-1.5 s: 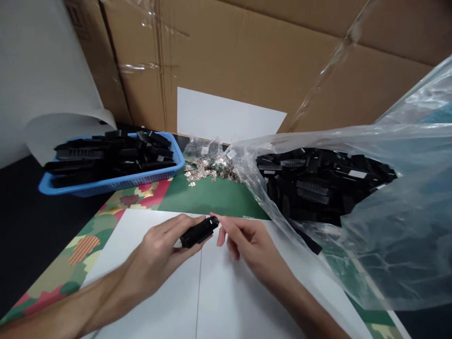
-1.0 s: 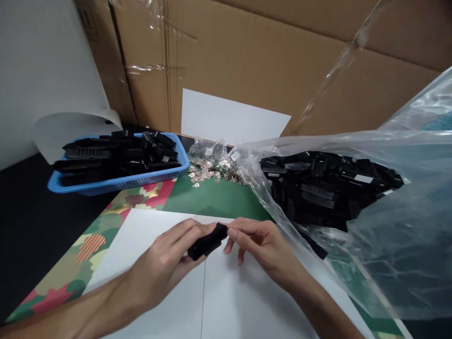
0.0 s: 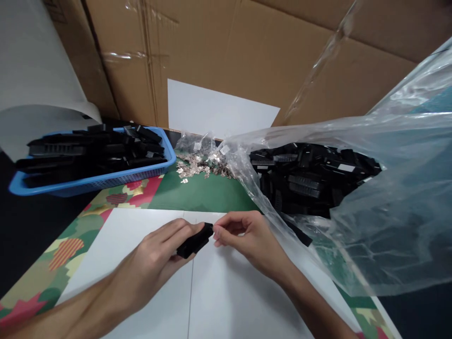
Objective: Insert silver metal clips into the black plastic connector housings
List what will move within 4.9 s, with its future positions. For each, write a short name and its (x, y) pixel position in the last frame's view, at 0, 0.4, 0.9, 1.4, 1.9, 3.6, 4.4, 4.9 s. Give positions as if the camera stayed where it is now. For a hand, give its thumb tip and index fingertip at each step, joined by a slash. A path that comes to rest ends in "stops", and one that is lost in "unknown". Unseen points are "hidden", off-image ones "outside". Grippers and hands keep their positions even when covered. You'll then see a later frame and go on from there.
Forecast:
black plastic connector housing: (196, 241) (196, 242) (196, 242) (196, 250) (192, 222) hidden hidden hidden
black plastic connector housing: hidden hidden hidden hidden hidden hidden (182, 189) (170, 182)
left hand: (190, 245)/(208, 229) (189, 245)/(209, 232) (190, 245)/(207, 233) (192, 255)/(209, 238) (202, 218)/(202, 226) unknown
right hand: (212, 230)/(212, 237) (214, 231)/(213, 239) (212, 231)/(212, 240) (217, 241)/(218, 246) (216, 235)/(212, 208) (231, 224)/(225, 212) (193, 190)/(188, 191) (207, 190)/(203, 195)

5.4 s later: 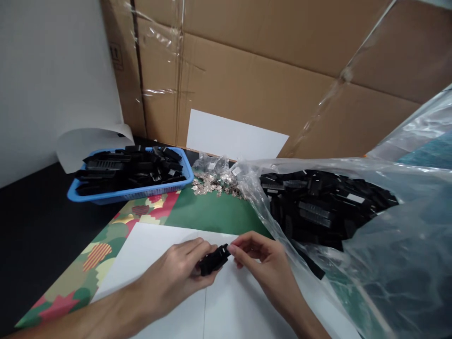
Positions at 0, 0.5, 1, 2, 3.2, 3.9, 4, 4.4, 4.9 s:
black plastic connector housing: (214, 260) (214, 259) (212, 253) (216, 256) (214, 241) (213, 237) (212, 235) (203, 224) (196, 198)
small silver metal clip: (225, 249) (227, 248) (224, 242) (232, 247) hidden hidden hidden hidden (196, 219)
left hand: (213, 262)/(213, 262) (212, 263)/(214, 257) (209, 260)/(215, 250) (211, 263)/(217, 251) (200, 250)/(219, 239) (195, 238)/(205, 251) (190, 228)/(202, 227) (191, 223)/(204, 222) (199, 210)/(194, 199)
right hand: (229, 245)/(231, 249) (237, 250)/(231, 248) (233, 248)/(224, 243) (238, 247)/(231, 241) (245, 237)/(237, 231) (224, 261)/(227, 223) (229, 255)/(235, 220) (230, 253)/(233, 224) (224, 257)/(219, 236)

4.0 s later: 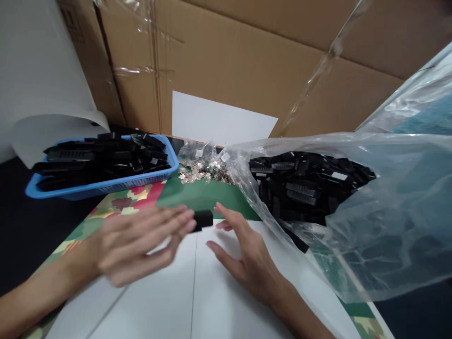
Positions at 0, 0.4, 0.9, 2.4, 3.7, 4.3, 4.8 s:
black plastic connector housing: (198, 221) (188, 211) (180, 186) (190, 223) (193, 225) (189, 226) (195, 227)
left hand: (173, 216)/(186, 214) (176, 212)/(190, 210) (184, 197)/(177, 187) (186, 209)/(196, 210) (190, 210)/(201, 217) stops
right hand: (217, 240)/(221, 204) (218, 238)/(220, 209) (213, 241)/(208, 222) (204, 229)/(188, 217) (202, 228)/(193, 220) (199, 225)/(183, 216) (195, 226)/(190, 215)

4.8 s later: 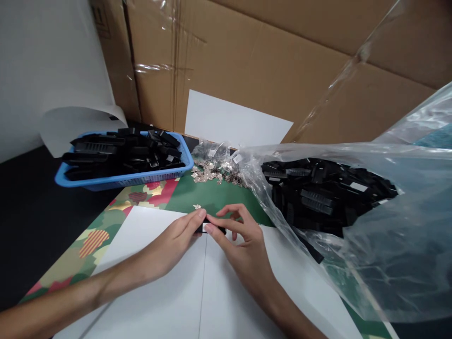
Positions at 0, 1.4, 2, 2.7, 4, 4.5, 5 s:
left hand: (206, 213)/(215, 215) (204, 217)/(207, 228) (205, 220)/(203, 226) (212, 238)/(216, 229) (209, 227)/(213, 219) (211, 226)/(209, 220) (212, 229)/(212, 219)
right hand: (210, 226)/(206, 215) (219, 227)/(214, 233) (216, 234)/(212, 236) (224, 237)/(215, 242) (218, 215)/(217, 219) (221, 226)/(213, 221) (220, 226)/(216, 221)

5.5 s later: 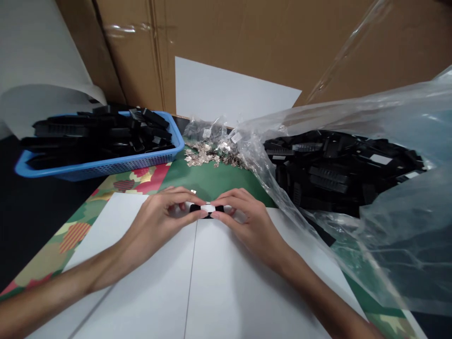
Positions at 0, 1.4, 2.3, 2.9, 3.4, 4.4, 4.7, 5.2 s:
black plastic connector housing: (207, 211) (212, 211) (207, 207) (209, 209) (210, 213) (200, 224) (198, 218) (181, 190)
small silver metal clip: hidden hidden hidden (230, 180) (231, 198) hidden hidden hidden
left hand: (207, 212)/(205, 206) (198, 219)/(215, 212) (198, 213)/(214, 195) (198, 210)/(211, 198) (205, 198)/(217, 204) (206, 228)/(224, 217) (209, 217)/(222, 212) (195, 185)/(198, 189)
right hand: (215, 213)/(209, 207) (216, 216)/(219, 194) (241, 176)/(239, 177) (232, 183)/(228, 181) (245, 204)/(233, 201) (222, 226)/(222, 186) (216, 228)/(217, 195) (208, 196)/(200, 183)

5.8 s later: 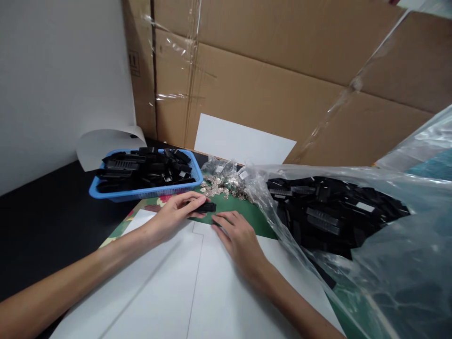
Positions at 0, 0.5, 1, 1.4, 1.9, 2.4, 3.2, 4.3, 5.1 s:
black plastic connector housing: (202, 207) (212, 230) (215, 241) (214, 239) (214, 241) (217, 245) (218, 248) (220, 253) (219, 253)
left hand: (208, 197)/(210, 201) (218, 238)/(222, 228) (213, 247)/(225, 232) (210, 243)/(218, 232) (210, 246)/(220, 233) (211, 250)/(224, 237) (212, 252)/(224, 239) (212, 260)/(229, 241) (214, 260)/(227, 241)
right hand: (216, 225)/(211, 220) (231, 226)/(229, 240) (230, 231)/(229, 248) (234, 231)/(228, 237) (230, 233)/(225, 236) (231, 236)/(227, 242) (232, 239)/(228, 243) (228, 244)/(231, 250) (228, 246)/(233, 249)

